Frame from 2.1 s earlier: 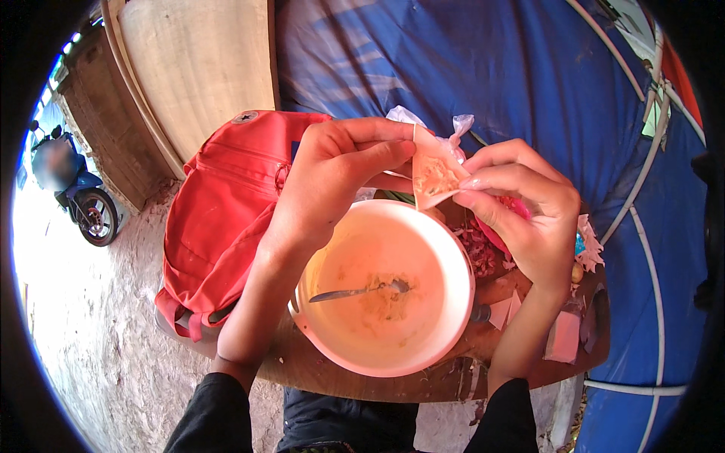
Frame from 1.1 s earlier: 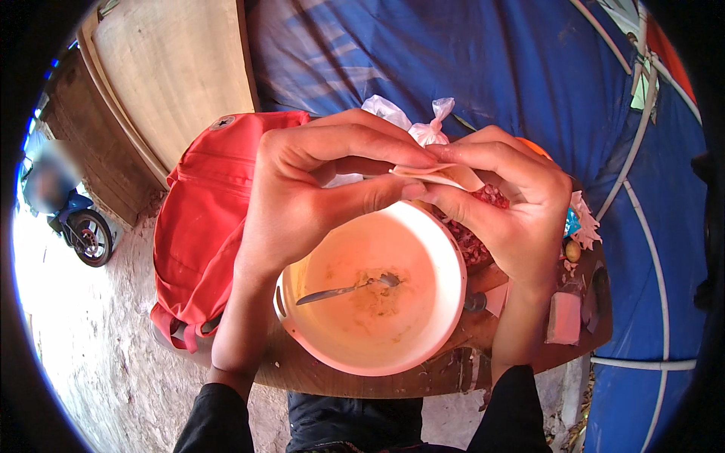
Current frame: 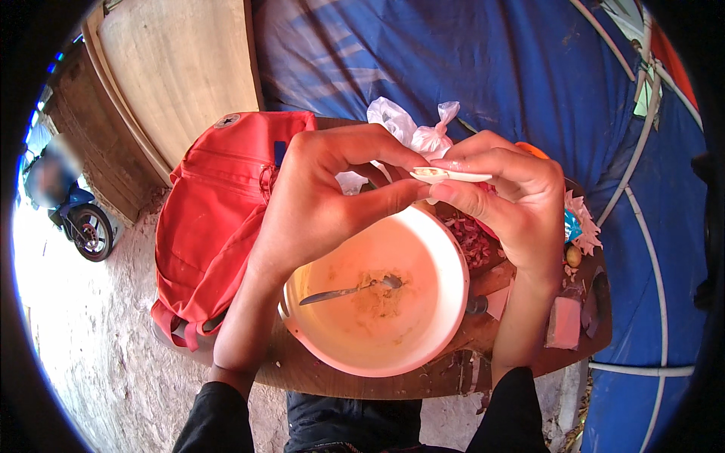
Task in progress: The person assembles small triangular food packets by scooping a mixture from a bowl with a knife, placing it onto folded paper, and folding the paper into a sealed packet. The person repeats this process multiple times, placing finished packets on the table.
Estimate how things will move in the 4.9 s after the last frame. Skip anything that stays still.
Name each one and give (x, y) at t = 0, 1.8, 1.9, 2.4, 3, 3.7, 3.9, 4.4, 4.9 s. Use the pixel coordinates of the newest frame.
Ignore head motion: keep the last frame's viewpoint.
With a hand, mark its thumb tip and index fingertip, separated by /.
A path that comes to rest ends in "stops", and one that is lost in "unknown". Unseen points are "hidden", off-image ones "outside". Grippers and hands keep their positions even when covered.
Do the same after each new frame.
triangular pastry wrapper: (449, 176) (593, 231) hidden hidden hidden hidden hidden hidden hidden
triangular pastry wrapper: hidden (516, 307) (516, 307) (519, 304) (471, 226) (383, 172) (377, 173) (402, 186) (407, 178)
knife with gray and white handle: (476, 304) (476, 304) (476, 304) (476, 304) (476, 304) (488, 287) (545, 260) (448, 311) (423, 301)
left hand: (416, 194)/(418, 166) (344, 149)/(338, 120) (355, 149)/(350, 123) (379, 165)/(381, 136) (460, 214)/(451, 219) (383, 133)/(382, 153) (372, 116)/(374, 153) (405, 143)/(409, 160) (405, 143)/(408, 161)
right hand: (437, 192)/(436, 162) (596, 221)/(597, 228) (570, 251)/(571, 260) (509, 312)/(521, 305) (499, 227)/(488, 208) (472, 299)/(484, 272) (557, 286)/(568, 273) (472, 303)/(476, 295) (445, 288)/(448, 293)

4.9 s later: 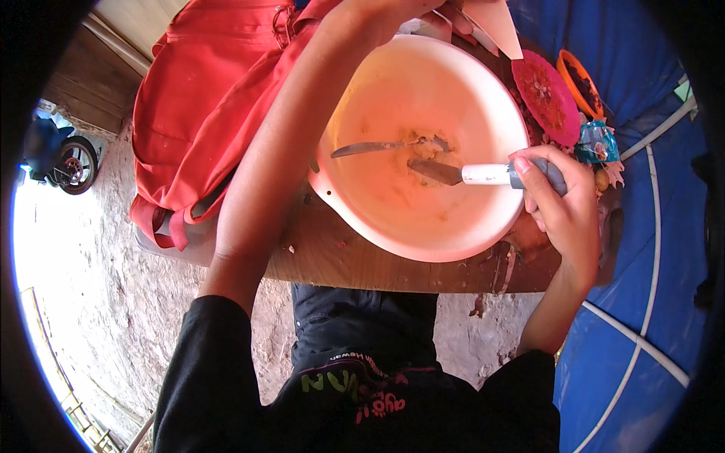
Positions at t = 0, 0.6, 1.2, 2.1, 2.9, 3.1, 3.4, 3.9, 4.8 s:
triangular pastry wrapper: (494, 23) outside outside hidden hidden hidden hidden outside outside
knife with gray and white handle: (481, 174) (569, 161) outside (548, 5) (493, 196) (487, 180) (480, 183) (475, 187) (624, 12)
left hand: outside/(482, 12) outside outside outside unknown
right hand: (519, 162)/(515, 169) (639, 151)/(608, 140) (654, 47)/(609, 19) (574, 73)/(572, 15) (520, 212)/(510, 182) (512, 194)/(502, 173) (503, 195)/(493, 176) (505, 196)/(486, 179) (636, 49)/(616, 27)

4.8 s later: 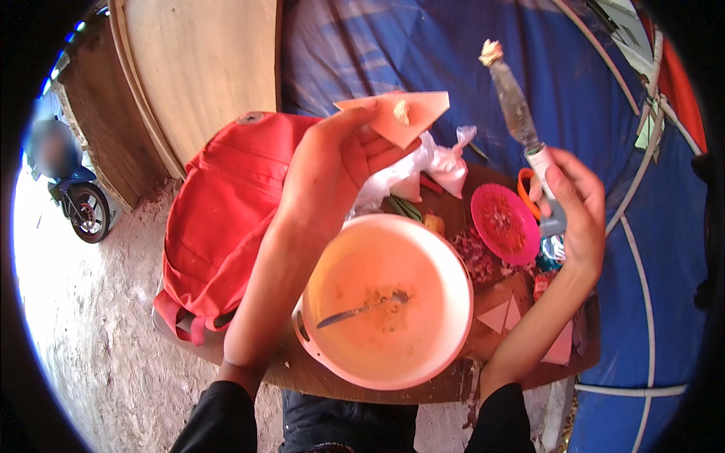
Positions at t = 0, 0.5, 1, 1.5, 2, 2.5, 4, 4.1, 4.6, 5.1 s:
triangular pastry wrapper: (402, 116) (399, 120) (354, 87) (426, 148) (420, 144) (414, 139) (430, 189) (432, 191) (428, 190) (419, 182)
knife with gray and white handle: (532, 147) (495, 166) (510, 180) (441, 321) (431, 328) (456, 307) (513, 207) (510, 206) (512, 182) (533, 177)
left hand: (368, 101)/(401, 104) (363, 97)/(404, 97) (313, 84)/(353, 74) (388, 125)/(419, 122) (384, 121)/(412, 118) (388, 131)/(419, 129) (430, 159)/(450, 165) (427, 161)/(449, 165) (421, 162)/(442, 152) (418, 150)/(433, 142)
right hand: (544, 178)/(532, 159) (500, 188)/(508, 173) (510, 200)/(513, 181) (458, 326)/(451, 311) (449, 331)/(441, 320) (472, 312)/(460, 298) (531, 229)/(524, 197) (526, 228)/(521, 197) (529, 202)/(532, 180) (542, 202)/(542, 173)

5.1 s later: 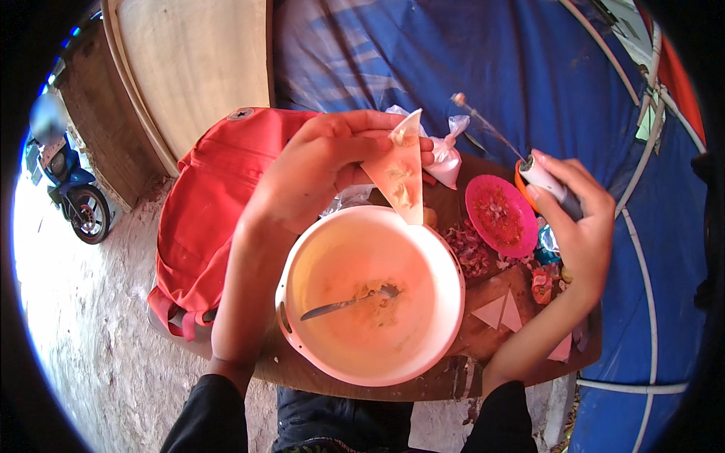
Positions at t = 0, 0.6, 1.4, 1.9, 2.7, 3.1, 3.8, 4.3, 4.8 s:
triangular pastry wrapper: (400, 170) (405, 171) (419, 171) (429, 168) (413, 133) (414, 129) (420, 123) (416, 119) (402, 113)
knife with gray and white handle: (524, 163) (492, 192) (503, 223) (516, 207) (522, 151) (486, 151) (450, 162) (303, 164) (214, 198)
left hand: (396, 136)/(415, 129) (394, 133)/(402, 119) (410, 146)/(414, 130) (414, 148)/(442, 146) (406, 127)/(425, 121) (410, 128)/(436, 121) (411, 137)/(429, 127) (392, 130)/(417, 122) (375, 123)/(395, 119)
right hand: (535, 189)/(534, 159) (513, 218)/(495, 200) (511, 244)/(496, 218) (510, 230)/(502, 201) (501, 190)/(479, 158) (493, 183)/(473, 150) (466, 181)/(450, 156) (462, 188)/(448, 164) (472, 198)/(456, 175)

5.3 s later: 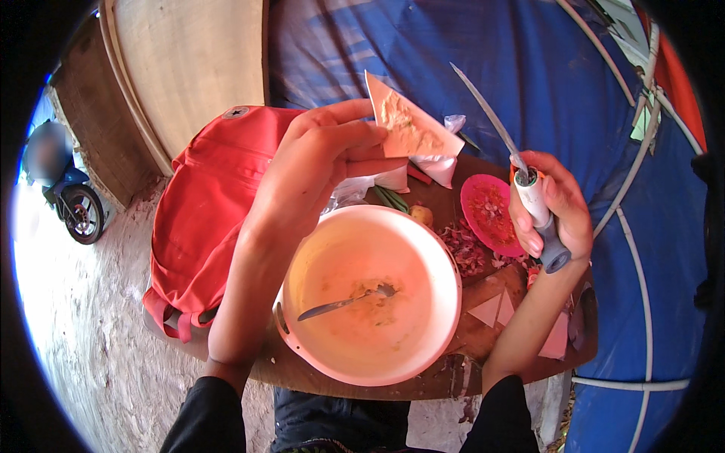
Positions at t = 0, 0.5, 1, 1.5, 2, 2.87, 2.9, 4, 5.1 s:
triangular pastry wrapper: (406, 125) (430, 185) (418, 160) (408, 163) (442, 209) (464, 225) (464, 221) (481, 228) (486, 232)
knife with gray and white handle: (521, 172) (513, 186) (482, 247) (470, 317) stops
left hand: (376, 124)/(400, 119) (406, 162)/(423, 157) (385, 142)/(411, 132) (376, 139)/(403, 126) (417, 186)/(439, 171) (466, 252)/(481, 208) (466, 251)/(480, 208) (462, 233)/(481, 171) (447, 228)/(464, 211)
right hand: (555, 180)/(509, 155) (506, 185)/(491, 162) (474, 251)/(476, 247) (471, 302)/(477, 303) (482, 259)/(494, 234) (482, 218)/(498, 209) (482, 217)/(498, 208) (476, 242)/(495, 219) (467, 232)/(481, 213)

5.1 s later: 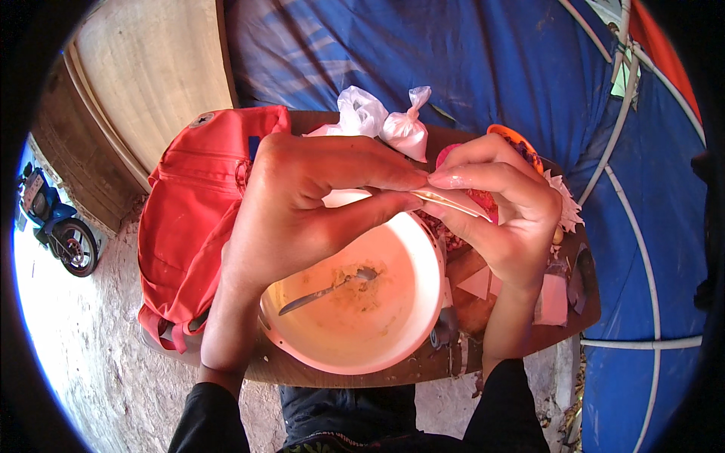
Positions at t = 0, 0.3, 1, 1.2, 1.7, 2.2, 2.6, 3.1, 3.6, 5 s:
triangular pastry wrapper: (446, 200) (440, 197) (428, 192) (425, 181) (404, 181) (412, 184) (418, 181) (417, 175) (408, 169) (573, 216)
left hand: (402, 201)/(416, 180) (394, 194)/(414, 173) (395, 189)/(421, 168) (393, 185)/(411, 160) (405, 183)/(420, 160) (401, 188)/(418, 169) (399, 182)/(411, 169) (395, 165)/(405, 154) (405, 175)/(409, 152) (291, 115)/(308, 125)
right hand: (428, 203)/(436, 180) (431, 205)/(441, 183) (426, 199)/(437, 175) (428, 194)/(436, 168) (431, 194)/(438, 172) (428, 196)/(436, 176) (430, 192)/(436, 173) (428, 180)/(435, 161) (423, 188)/(434, 169) (577, 205)/(578, 209)

